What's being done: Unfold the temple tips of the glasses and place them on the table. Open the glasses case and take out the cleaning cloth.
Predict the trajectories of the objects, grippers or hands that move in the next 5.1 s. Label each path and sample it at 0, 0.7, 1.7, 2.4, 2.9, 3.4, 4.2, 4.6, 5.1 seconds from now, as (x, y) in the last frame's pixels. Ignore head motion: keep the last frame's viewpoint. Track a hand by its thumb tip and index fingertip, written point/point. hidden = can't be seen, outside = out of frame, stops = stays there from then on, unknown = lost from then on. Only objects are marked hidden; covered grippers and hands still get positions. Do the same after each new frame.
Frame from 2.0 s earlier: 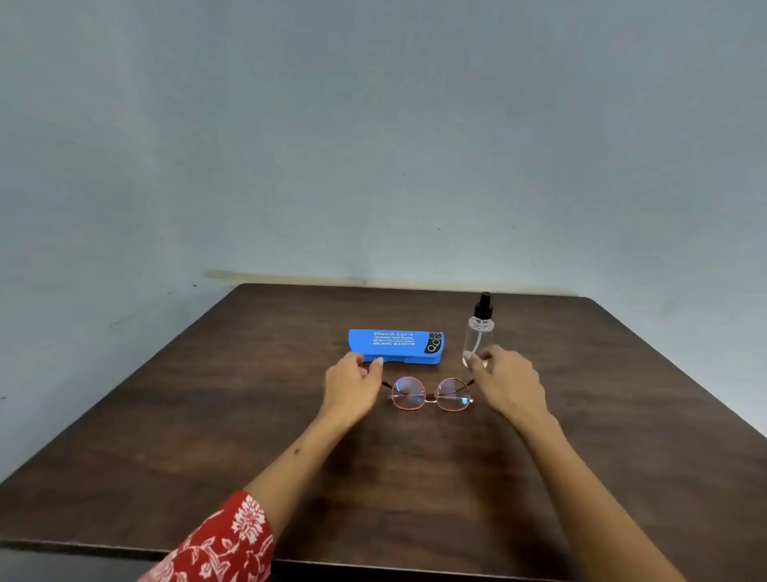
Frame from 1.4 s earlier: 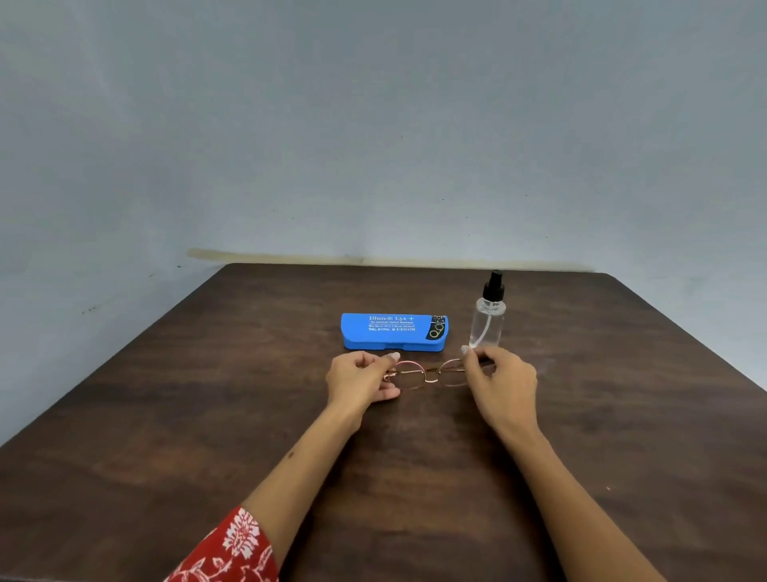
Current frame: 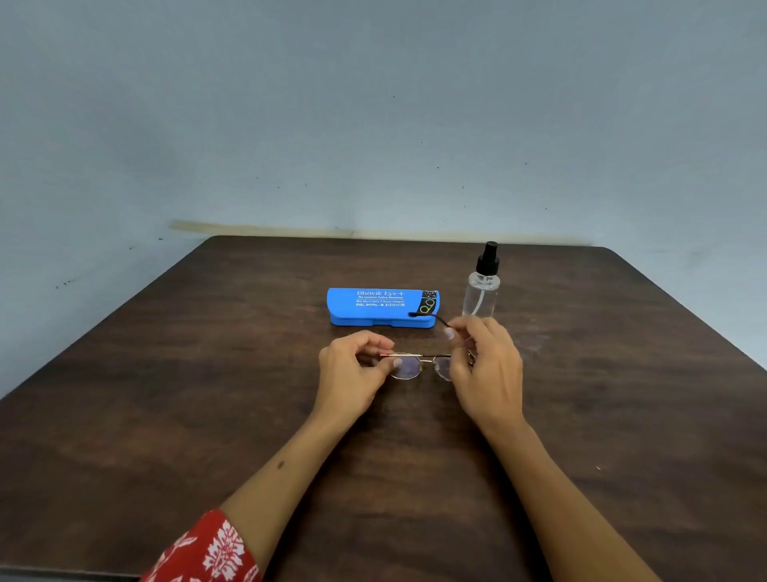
metal-framed glasses: (428, 362) (430, 361) (447, 365) (410, 353) stops
blue glasses case: (383, 307) (383, 307) (383, 307) (383, 307) (383, 307) (383, 307) (350, 311) (349, 307) (348, 303)
left hand: (400, 359)/(397, 346) (393, 353)/(400, 350) (403, 353)/(400, 350) (342, 328)/(319, 286) (338, 333)/(302, 282) (332, 327)/(294, 279) (325, 335)/(296, 283) (325, 331)/(287, 266) (326, 333)/(292, 280)
right hand: (452, 333)/(449, 328) (498, 318)/(490, 312) (510, 326)/(508, 317) (518, 286)/(582, 240) (349, 312)/(356, 268) (344, 307)/(356, 278) (321, 324)/(331, 295) (336, 275)/(331, 263) (335, 274)/(328, 271)

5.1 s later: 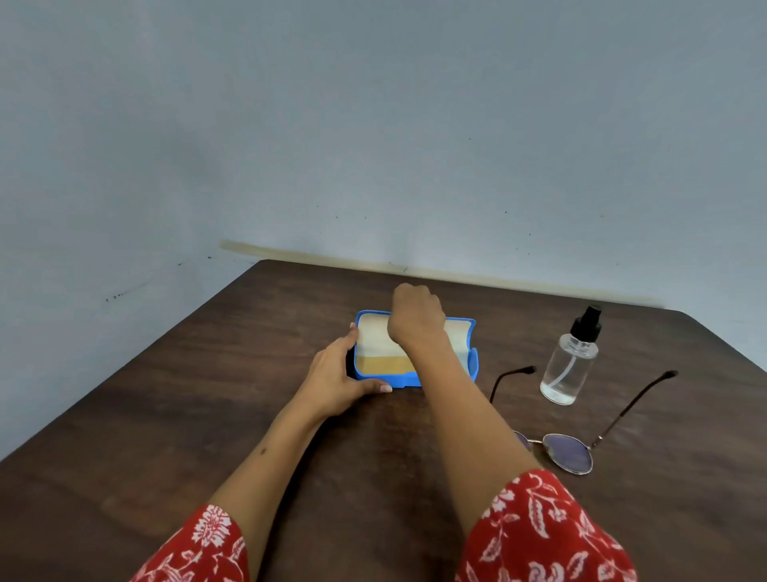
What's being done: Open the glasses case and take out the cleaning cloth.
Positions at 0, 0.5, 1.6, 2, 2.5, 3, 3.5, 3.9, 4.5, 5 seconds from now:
yellow cleaning cloth: (387, 365) (387, 365) (390, 350) (422, 327) (508, 377) outside (600, 561) (598, 522) (695, 549) outside
left hand: (391, 386)/(355, 321) (389, 384)/(354, 321) (382, 376)/(349, 318) (381, 378)/(346, 317) (403, 364)/(360, 302) (598, 532)/(593, 524) outside outside outside/(555, 576) outside/(653, 549)
right hand: (406, 320)/(400, 316) (445, 358)/(447, 347) (436, 332)/(435, 317) (450, 275)/(453, 268) (510, 279)/(509, 318) (573, 449)/(573, 482) (583, 433)/(577, 443) (604, 399)/(602, 419) (638, 423)/(604, 423) (595, 425)/(594, 421)

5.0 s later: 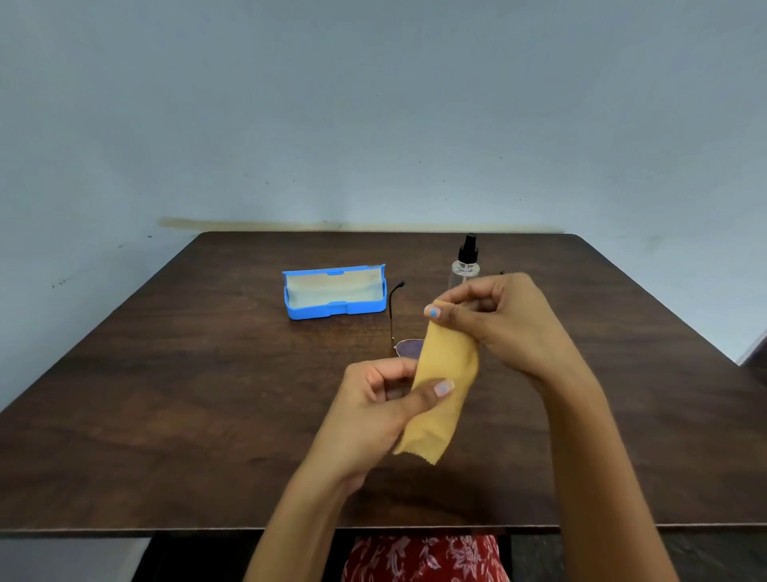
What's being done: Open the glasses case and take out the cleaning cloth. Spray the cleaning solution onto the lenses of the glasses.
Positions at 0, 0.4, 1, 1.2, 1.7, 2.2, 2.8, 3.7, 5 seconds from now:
yellow cleaning cloth: (439, 386) (412, 386) (415, 376) (413, 377) (404, 378) (407, 383) (402, 392) (385, 421) (386, 421)
clear spray bottle with black nozzle: (464, 268) (464, 268) (464, 268) (464, 268) (464, 268) (464, 268) (464, 268) (464, 268) (487, 274)
left hand: (453, 390)/(456, 375) (410, 355)/(422, 348) (405, 357)/(410, 342) (408, 363)/(407, 346) (388, 357)/(391, 343) (397, 379)/(394, 356) (380, 387)/(391, 374) (378, 404)/(383, 387) (518, 286)/(477, 293)
right hand: (422, 308)/(429, 308) (439, 351)/(433, 380) (425, 357)/(418, 354) (416, 346)/(408, 351) (406, 359)/(398, 348) (408, 381)/(417, 352) (419, 379)/(408, 385) (384, 427)/(384, 412) (475, 295)/(470, 271)

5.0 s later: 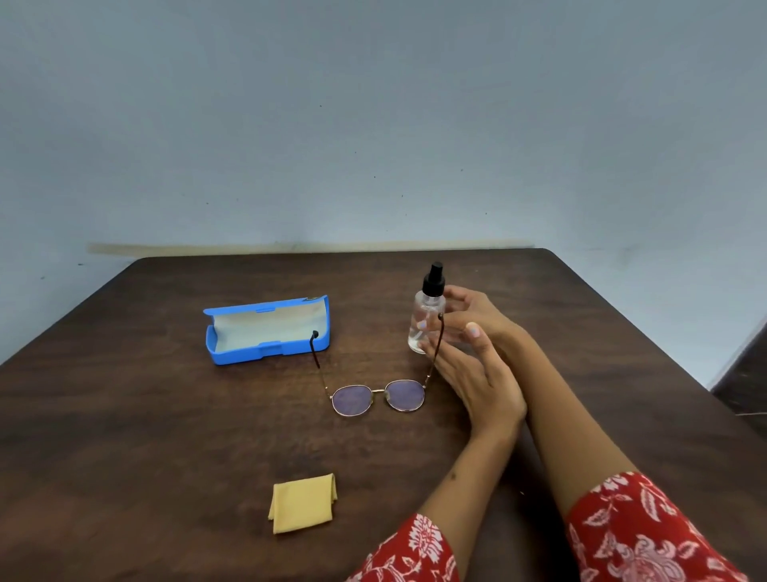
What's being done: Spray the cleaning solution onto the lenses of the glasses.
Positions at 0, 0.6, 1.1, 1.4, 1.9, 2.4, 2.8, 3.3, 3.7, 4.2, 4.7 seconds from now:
metal-framed glasses: (379, 392) (379, 392) (379, 392) (377, 395) (364, 371) (341, 346) (341, 341) (328, 337) (321, 333) (328, 332) (327, 340)
clear spray bottle with black nozzle: (428, 312) (485, 400) (399, 438) (418, 432) (374, 364) (342, 375) (348, 374) (378, 363) (409, 347) (428, 320) (420, 331)
left hand: (468, 323)/(427, 327) (462, 431)/(470, 396) (327, 400)/(305, 370) (334, 401)/(336, 385) (324, 367)/(326, 359) (298, 351)/(295, 344) (297, 350)/(295, 340) (285, 346)/(280, 333) (277, 341)/(274, 329) (283, 341)/(281, 332) (284, 349)/(280, 339)
right hand: (425, 330)/(421, 301) (460, 422)/(476, 382) (404, 417)/(368, 381) (384, 413)/(384, 355) (365, 370)/(349, 295) (347, 377)/(323, 309) (352, 376)/(328, 316) (384, 366)/(364, 294) (386, 352)/(427, 290) (402, 317)/(437, 295) (323, 426)/(340, 406)

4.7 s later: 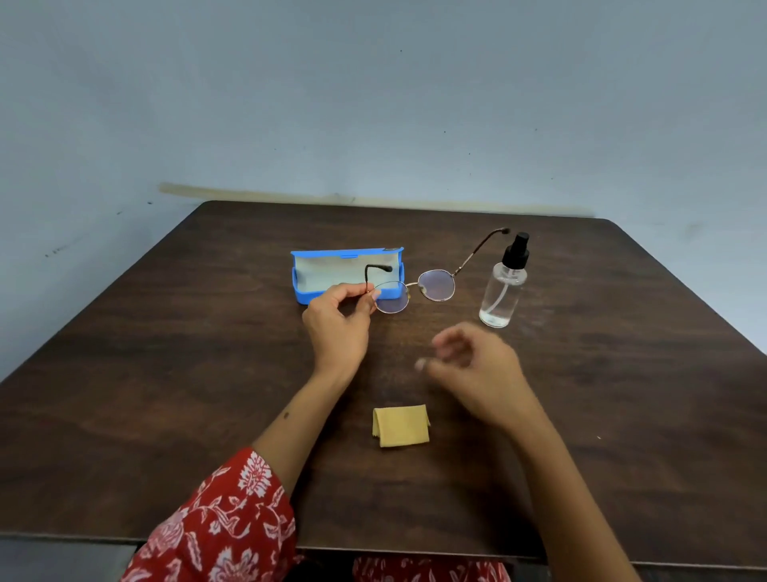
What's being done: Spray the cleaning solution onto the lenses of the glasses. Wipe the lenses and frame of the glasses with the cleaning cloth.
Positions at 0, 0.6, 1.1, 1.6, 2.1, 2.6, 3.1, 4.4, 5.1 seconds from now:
metal-framed glasses: (413, 287) (417, 303) (406, 300) (407, 299) (408, 295) (409, 301) stops
yellow cleaning cloth: (401, 425) (412, 348) (386, 317) (389, 315) (394, 314) (385, 319) (388, 316) (380, 317) (390, 318)
left hand: (374, 292)/(369, 282) (383, 310)/(382, 301) (375, 311)/(375, 304) stops
right hand: (417, 362)/(433, 346) (404, 350)/(410, 335) (393, 334)/(383, 318) (393, 337)/(384, 320) (397, 337)/(390, 323) (391, 341)/(382, 327) (396, 339)/(387, 323) (388, 344)/(377, 327) (396, 343)/(387, 326)

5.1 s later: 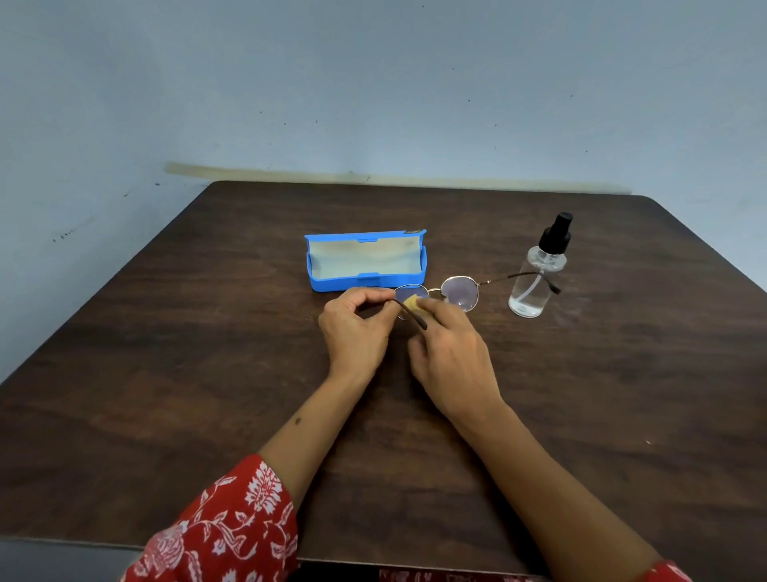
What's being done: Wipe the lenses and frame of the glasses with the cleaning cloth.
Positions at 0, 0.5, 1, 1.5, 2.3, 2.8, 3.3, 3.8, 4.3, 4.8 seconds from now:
yellow cleaning cloth: (413, 306) (413, 305) (413, 304) (412, 302) (400, 310) stops
right hand: (420, 334)/(409, 315) (411, 341)/(397, 324) (418, 335)/(409, 317) (421, 334)/(405, 312) (411, 338)/(394, 313) (415, 339)/(402, 322) (413, 351)/(397, 324) (413, 340)/(396, 320) stops

